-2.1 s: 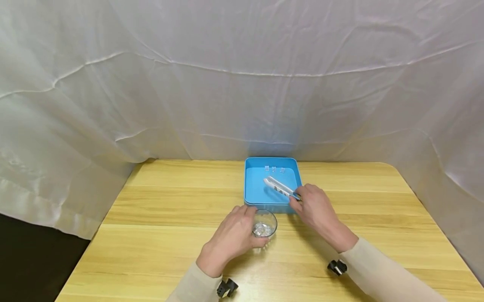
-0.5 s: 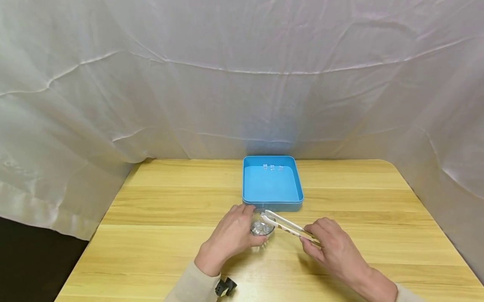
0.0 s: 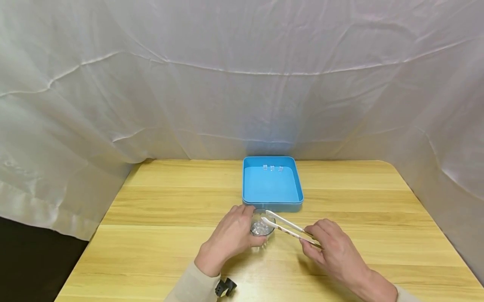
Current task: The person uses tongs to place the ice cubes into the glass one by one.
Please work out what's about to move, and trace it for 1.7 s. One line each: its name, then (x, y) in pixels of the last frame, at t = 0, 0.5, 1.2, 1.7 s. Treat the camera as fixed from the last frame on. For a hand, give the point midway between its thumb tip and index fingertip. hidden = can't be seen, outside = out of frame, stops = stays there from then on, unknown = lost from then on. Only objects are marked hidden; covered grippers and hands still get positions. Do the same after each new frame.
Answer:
white-tipped tongs: (287, 227) (287, 227) (289, 212) (289, 180)
right hand: (305, 236) (305, 236) (305, 222) (303, 191)

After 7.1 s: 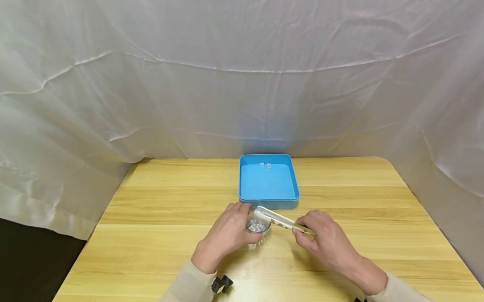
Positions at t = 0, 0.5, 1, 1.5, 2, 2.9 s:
white-tipped tongs: (281, 221) (281, 221) (281, 221) (281, 222) (282, 215) (284, 176)
right hand: (297, 229) (297, 231) (296, 231) (297, 231) (299, 225) (299, 185)

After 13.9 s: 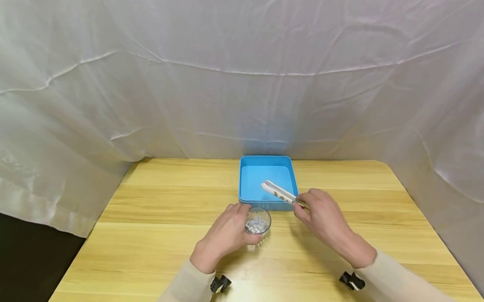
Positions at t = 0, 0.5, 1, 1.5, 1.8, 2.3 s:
white-tipped tongs: (282, 194) (281, 215) (281, 221) (281, 224) (282, 222) (320, 175)
clear ice cube: (264, 185) (258, 205) (257, 211) hidden hidden hidden
right hand: (297, 204) (297, 224) (298, 230) (296, 231) (298, 228) (333, 188)

